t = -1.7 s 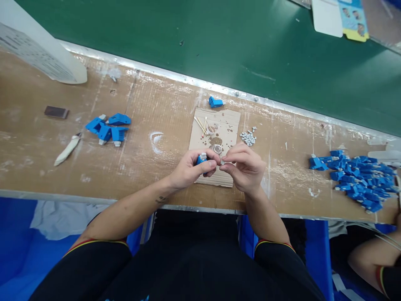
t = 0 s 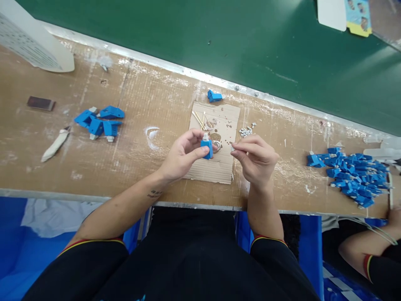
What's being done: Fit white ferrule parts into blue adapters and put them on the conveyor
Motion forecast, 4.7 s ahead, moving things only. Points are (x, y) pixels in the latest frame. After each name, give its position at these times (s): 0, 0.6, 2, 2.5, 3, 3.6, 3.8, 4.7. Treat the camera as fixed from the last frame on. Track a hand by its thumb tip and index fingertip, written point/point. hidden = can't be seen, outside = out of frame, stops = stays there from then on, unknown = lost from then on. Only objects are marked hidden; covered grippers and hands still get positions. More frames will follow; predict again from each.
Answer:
blue adapter: (206, 148) (215, 160) (214, 171) (277, 166) (313, 162) stops
blue adapter: (112, 113) (112, 113) (112, 113) (113, 113) (149, 105) (184, 134) (193, 138) (191, 154)
small white ferrule: (232, 149) (222, 157) hidden hidden hidden hidden hidden hidden
small white ferrule: hidden hidden hidden hidden hidden (248, 138) (242, 147) (224, 148)
left hand: (213, 149)/(204, 140) (220, 162)/(214, 153) (223, 176)/(203, 155) (118, 119)/(117, 106) (157, 109)/(137, 87) (191, 136)/(188, 122) (198, 142)/(195, 125) (204, 148)/(209, 149)
right hand: (230, 149)/(227, 148) (219, 158)/(217, 156) (211, 176)/(210, 169) unknown

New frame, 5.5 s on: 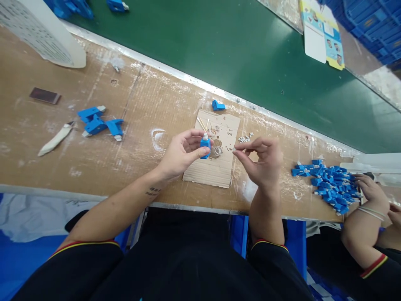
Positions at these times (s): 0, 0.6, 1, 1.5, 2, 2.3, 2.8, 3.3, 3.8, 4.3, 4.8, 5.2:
blue adapter: (205, 146) (205, 155) (217, 151) (217, 153) (217, 156) (218, 161) (222, 160) (302, 171) (307, 187) stops
blue adapter: (117, 5) (117, 5) (117, 5) (117, 5) (117, 5) (117, 5) (117, 5) (117, 5) (117, 5) (164, 7) (133, 48) (135, 108)
small white ferrule: (234, 150) (231, 156) (225, 155) (224, 153) (225, 157) hidden hidden hidden hidden hidden hidden hidden
left hand: (214, 152)/(206, 138) (217, 158)/(215, 154) (218, 162)/(224, 142) (220, 167)/(224, 145) (218, 166)/(226, 145) (218, 168)/(221, 153) (222, 174)/(216, 153) (201, 142)/(196, 136) (200, 142)/(201, 143) (190, 133)/(193, 136) (190, 134)/(194, 137) (189, 132)/(191, 135)
right hand: (232, 151)/(248, 148) (228, 158)/(250, 155) (222, 159)/(243, 158) (222, 157)/(240, 157) (221, 161)/(237, 153) (218, 167)/(219, 153) (224, 163)/(224, 155) (294, 160)/(299, 166) (211, 60)/(211, 61) (171, 34)/(175, 42) (144, 76)/(146, 76) (177, 5)/(176, 16)

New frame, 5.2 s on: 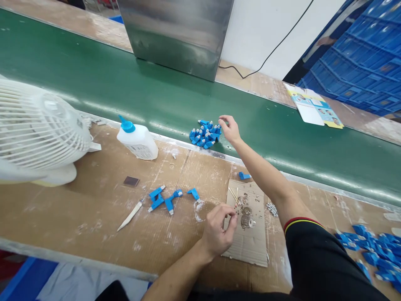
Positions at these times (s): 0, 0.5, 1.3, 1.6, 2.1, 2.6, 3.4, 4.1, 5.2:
blue adapter: hidden hidden hidden hidden hidden hidden hidden (218, 177) (257, 242)
bunch of blue adapters: (206, 135) (204, 141) (207, 141) (200, 151) (186, 185) (186, 185) (189, 194) (190, 201) (190, 201)
left hand: (233, 214)/(236, 218) (233, 214)/(236, 218) (230, 211)/(234, 216) (230, 212)/(234, 216) (230, 212)/(234, 216) (229, 211)/(232, 215) (193, 225)/(196, 215) (224, 179)/(224, 172) (271, 241)/(265, 227)
right hand: (215, 121)/(212, 122) (211, 136)/(209, 135) (208, 123)/(207, 127) (196, 146)/(194, 145) (184, 130)/(183, 131) (192, 145)/(184, 147) (192, 170)/(203, 175) (283, 208)/(279, 207) (263, 244)/(266, 246)

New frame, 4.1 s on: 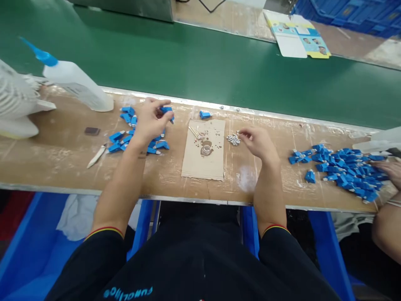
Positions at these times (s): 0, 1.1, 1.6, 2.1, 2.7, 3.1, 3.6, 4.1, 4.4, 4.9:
blue adapter: (167, 111) (191, 146) (189, 149) (190, 149) (178, 133) (194, 143) (198, 148) (178, 131) (178, 132) (190, 140)
small white ferrule: hidden (205, 151) (206, 149) (208, 147) (212, 143) (217, 144) (208, 148) (211, 148) (211, 149) (215, 145)
left hand: (174, 112)/(172, 105) (200, 143)/(206, 142) (205, 148)/(205, 155) (201, 143)/(201, 146) (187, 132)/(186, 126) (199, 146)/(202, 138) (204, 151)/(209, 143) (183, 129)/(181, 124) (185, 130)/(182, 125) (195, 140)/(197, 133)
right hand: (239, 135)/(236, 136) (202, 153)/(201, 151) (202, 155)/(198, 148) (208, 150)/(217, 145) (213, 146)/(220, 137) (214, 146)/(232, 139) (207, 151)/(222, 144) (214, 149)/(218, 143) (214, 150)/(218, 144) (214, 146)/(232, 138)

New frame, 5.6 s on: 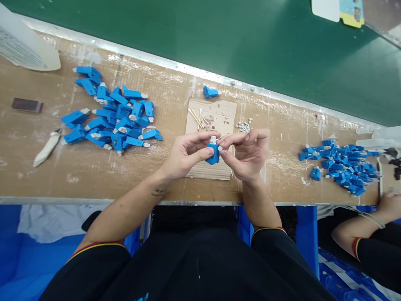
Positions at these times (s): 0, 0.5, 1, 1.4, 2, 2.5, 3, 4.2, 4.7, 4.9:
blue adapter: (212, 152) (211, 153) (214, 159) (219, 150) (304, 144) (304, 147) stops
blue adapter: (151, 135) (151, 135) (151, 135) (151, 135) (159, 129) (157, 108) (182, 132) (194, 150) (185, 134) (174, 135)
small white ferrule: hidden hidden hidden hidden hidden hidden (245, 138) (222, 151) (223, 144) (219, 143)
left hand: (217, 151)/(222, 138) (222, 158)/(223, 141) (221, 165)/(220, 121) (223, 155)/(220, 123) (159, 132)/(166, 133) (168, 116)/(157, 101) (188, 145)/(180, 126) (199, 146)/(207, 143) (196, 130)/(188, 125) (192, 127)/(176, 126)
right hand: (219, 153)/(242, 145) (216, 155)/(238, 151) (222, 166)/(230, 135) (219, 162)/(213, 149) (288, 138)/(303, 126) (242, 138)/(240, 140) (245, 141)/(244, 142) (220, 153)/(237, 147) (225, 145)/(230, 140) (222, 144)/(225, 139)

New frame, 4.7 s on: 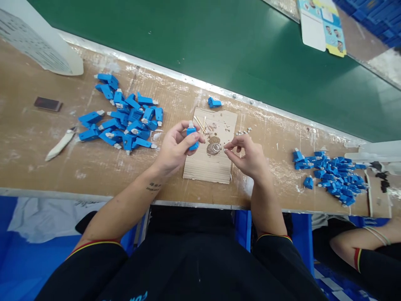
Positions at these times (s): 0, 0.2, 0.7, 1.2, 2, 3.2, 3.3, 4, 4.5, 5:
blue adapter: (192, 138) (182, 138) (184, 137) (187, 135) (203, 142) (212, 153) (212, 153) (214, 155) (235, 156) (304, 180)
small white ferrule: (224, 149) (221, 148) (220, 147) (221, 147) (236, 145) (219, 150) (219, 150) (219, 153) hidden hidden
left hand: (204, 135)/(195, 131) (200, 132)/(185, 131) (186, 130)/(189, 128) (190, 134)/(199, 122) (207, 143)/(207, 127) (218, 161)/(212, 146) (218, 161)/(212, 147) (218, 158)/(214, 152) (201, 137)/(190, 123) (159, 118)/(152, 109)
right hand: (226, 150)/(231, 146) (224, 149)/(227, 145) (224, 149)/(225, 145) (224, 149)/(226, 145) (234, 147)/(255, 143) (217, 154)/(237, 151) (217, 154)/(237, 151) (219, 158)/(227, 154) (235, 159)/(237, 150) (259, 146)/(255, 145)

